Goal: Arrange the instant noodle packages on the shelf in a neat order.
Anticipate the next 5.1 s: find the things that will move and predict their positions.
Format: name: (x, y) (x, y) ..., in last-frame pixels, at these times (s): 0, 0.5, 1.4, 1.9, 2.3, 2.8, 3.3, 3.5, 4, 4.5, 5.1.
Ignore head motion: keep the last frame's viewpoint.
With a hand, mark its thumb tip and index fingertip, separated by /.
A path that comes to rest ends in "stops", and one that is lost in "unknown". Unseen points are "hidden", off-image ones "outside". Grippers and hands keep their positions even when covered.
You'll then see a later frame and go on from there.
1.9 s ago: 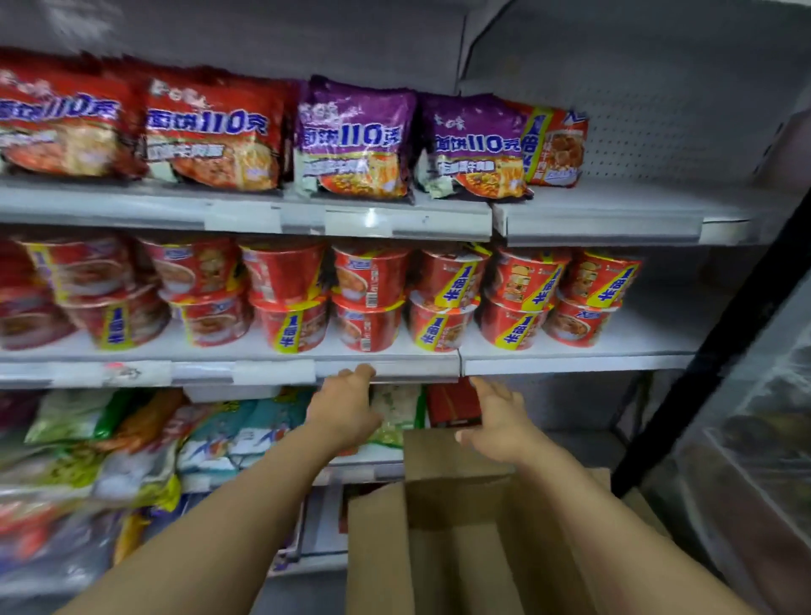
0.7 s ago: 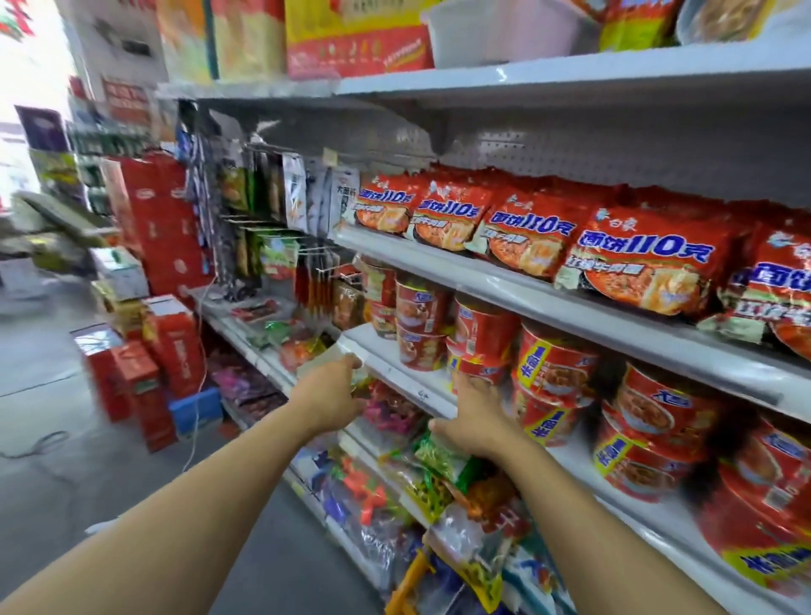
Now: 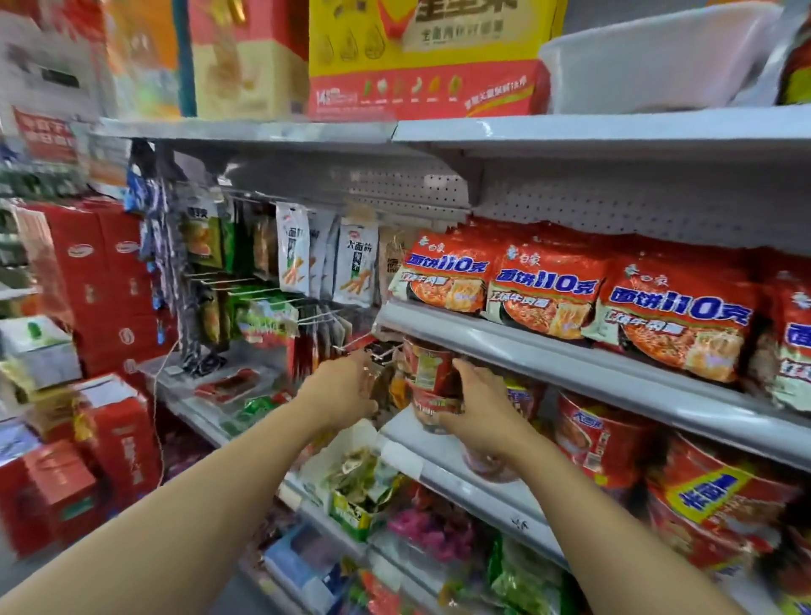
red instant noodle packet: (444, 273) (444, 273) (453, 278) (456, 282) (457, 277) (454, 275) (463, 274) (460, 272) (461, 274) (461, 273) (468, 278)
left hand: (375, 402)/(368, 359) (388, 303)/(388, 270) (441, 231)/(448, 235) (451, 242)/(456, 243) (464, 233)/(464, 226) (468, 230)/(463, 229) (476, 219)/(476, 224) (477, 224)/(475, 235) (482, 222)/(488, 208) (483, 206)/(482, 204) (440, 281)/(455, 224)
right hand: (428, 411)/(447, 357) (433, 300)/(458, 259) (442, 299)/(469, 239) (438, 301)/(468, 233) (441, 293)/(478, 227) (441, 290)/(468, 219) (447, 305)/(491, 244) (450, 298)/(480, 233) (447, 305)/(485, 240) (444, 303)/(487, 237) (474, 282)/(503, 230)

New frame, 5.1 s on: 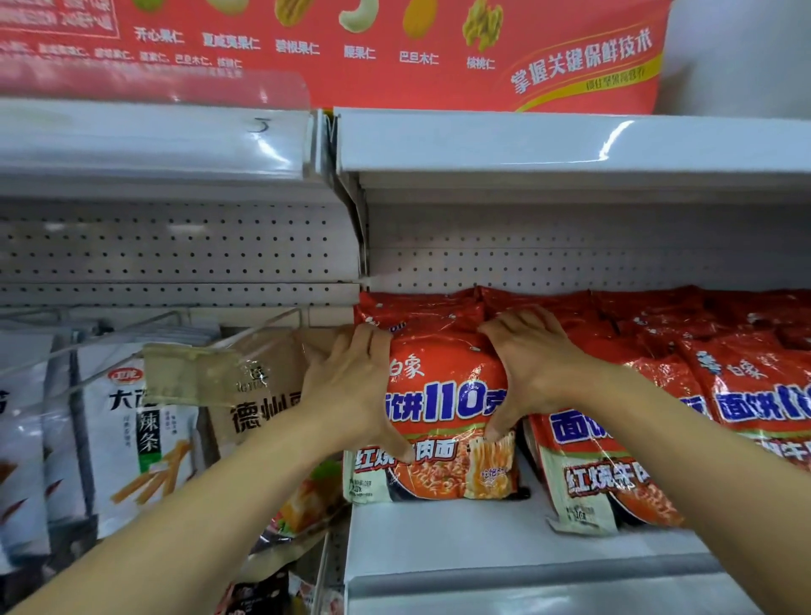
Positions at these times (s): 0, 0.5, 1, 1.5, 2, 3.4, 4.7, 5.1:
red instant noodle packet: (615, 444) (615, 444) (615, 444) (615, 444) (615, 444) (615, 444) (665, 440) (644, 429)
left hand: (411, 453)/(389, 327) (365, 301)/(352, 304) (345, 309)/(333, 314) (447, 475)/(440, 344) (451, 462)/(426, 332) (388, 307)/(369, 298) (675, 515)/(613, 373) (649, 500)/(599, 347)
right hand: (481, 437)/(471, 322) (468, 312)/(465, 298) (476, 302)/(477, 294) (479, 335)/(472, 323) (476, 388)/(473, 308) (510, 308)/(485, 298) (634, 331)/(606, 317) (613, 354)/(598, 345)

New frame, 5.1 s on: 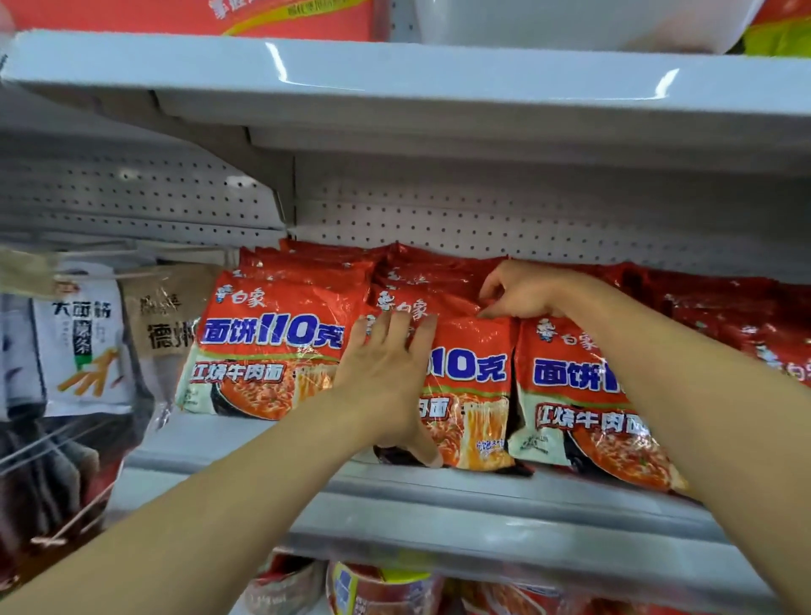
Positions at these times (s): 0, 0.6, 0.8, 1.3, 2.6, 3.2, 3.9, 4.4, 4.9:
red instant noodle packet: (441, 378) (442, 361) (443, 363) (445, 361) (434, 358) (437, 358) stops
left hand: (443, 446)/(435, 300) (455, 409)/(446, 276) (455, 412)/(442, 277) (454, 431)/(443, 306) (416, 421)/(403, 286) (409, 412)/(409, 276) (394, 264)/(381, 280) (389, 251)/(385, 265) (387, 249)/(383, 266)
right hand: (473, 313)/(472, 306) (477, 254)/(475, 267) (472, 280)/(461, 271) (483, 285)/(464, 278) (492, 342)/(498, 305) (493, 343)/(501, 309) (500, 281)/(497, 288) (504, 270)/(492, 269) (509, 263)/(497, 275)

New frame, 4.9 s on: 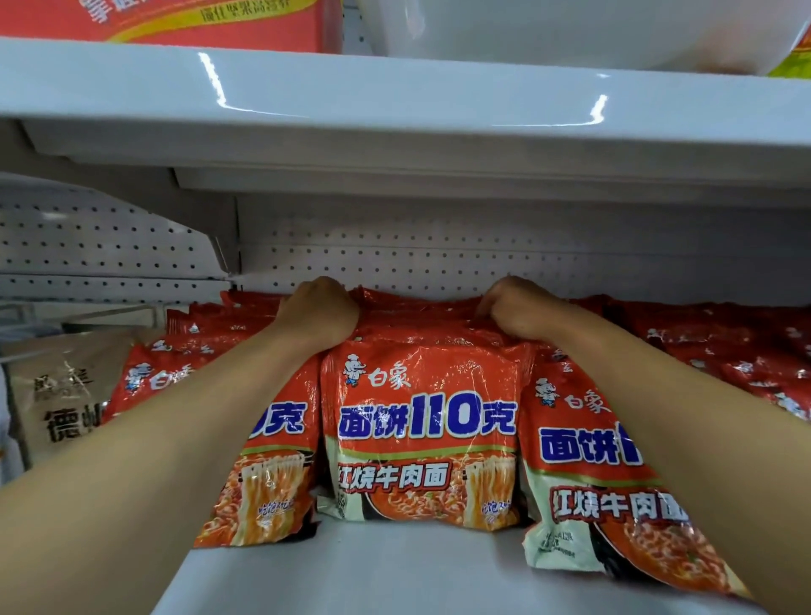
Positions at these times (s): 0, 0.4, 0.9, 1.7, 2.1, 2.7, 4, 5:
red instant noodle packet: (424, 431) (424, 431) (418, 426) (401, 425) stops
red instant noodle packet: (608, 467) (608, 467) (608, 467) (608, 467) (632, 470) (606, 458) (590, 429) (592, 429)
left hand: (350, 299)/(347, 317) (374, 294)/(360, 273) (448, 505)/(432, 368) (582, 515)/(540, 371) (721, 562)/(672, 383) (694, 549)/(641, 371) (660, 538)/(603, 367) (632, 531)/(623, 372)
right hand: (489, 308)/(476, 320) (487, 296)/(479, 301) (481, 475)/(460, 337) (712, 380)/(674, 351) (681, 340)/(641, 325) (623, 351)/(614, 342) (618, 304)/(597, 301) (608, 310)/(587, 308)

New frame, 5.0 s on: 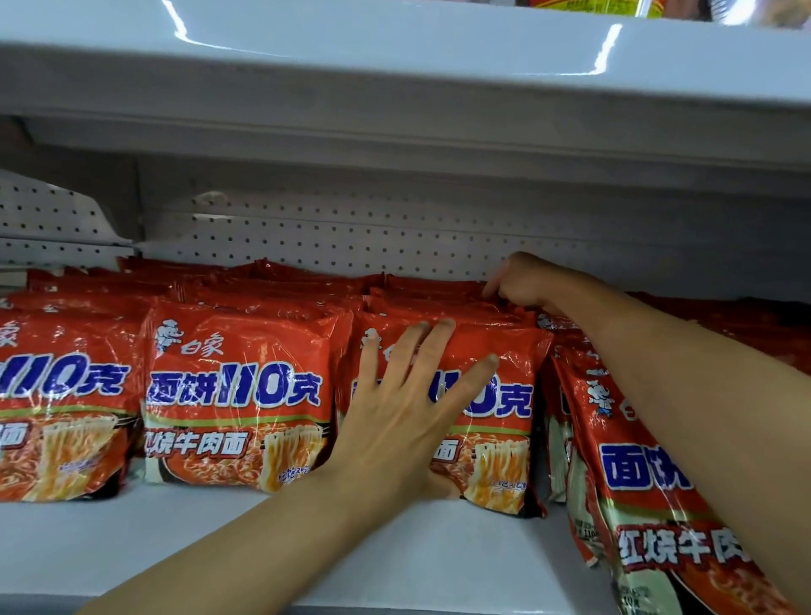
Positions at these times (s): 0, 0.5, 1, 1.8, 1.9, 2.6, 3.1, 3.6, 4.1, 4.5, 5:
left hand: (458, 515)/(471, 354) (469, 514)/(487, 359) (470, 516)/(482, 344) (429, 391)/(405, 260) (440, 441)/(440, 298) (451, 454)/(436, 309) (394, 439)/(337, 280) (328, 455)/(288, 306) (307, 460)/(289, 333) (376, 469)/(346, 328) (694, 586)/(642, 387)
right hand: (497, 293)/(484, 291) (505, 294)/(510, 292) (529, 275)/(506, 276) (519, 295)/(518, 293) (517, 341)/(525, 321) (511, 365)/(519, 345) (487, 406)/(474, 309) (480, 431)/(460, 293) (468, 447)/(448, 303) (519, 432)/(526, 304) outside/(805, 371)

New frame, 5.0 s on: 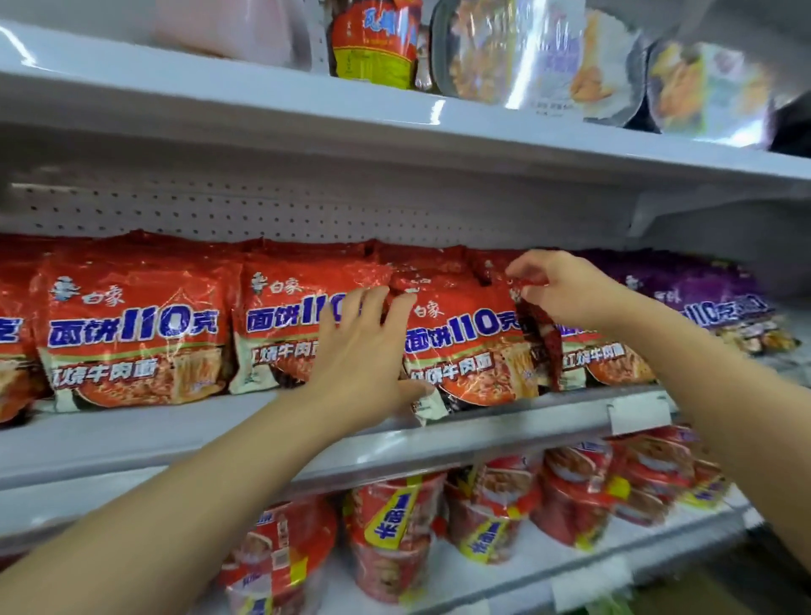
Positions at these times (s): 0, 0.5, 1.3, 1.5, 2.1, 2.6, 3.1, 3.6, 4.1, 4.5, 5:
red instant noodle packet: (466, 349) (470, 346) (463, 342) (449, 334) (448, 333) stops
left hand: (439, 376)/(415, 282) (502, 400)/(482, 304) (493, 383)/(487, 288) (478, 391)/(460, 300) (475, 385)/(466, 302) (469, 380)/(463, 299) stops
right hand: (521, 286)/(505, 270) (502, 275)/(481, 267) (476, 284)/(470, 286) (470, 280)/(466, 275) (467, 267)/(449, 266) (464, 265)/(459, 269) (460, 265)/(445, 267) (459, 269)/(441, 267) (456, 271)/(432, 260) (445, 247)/(436, 244) (450, 262)/(421, 257)

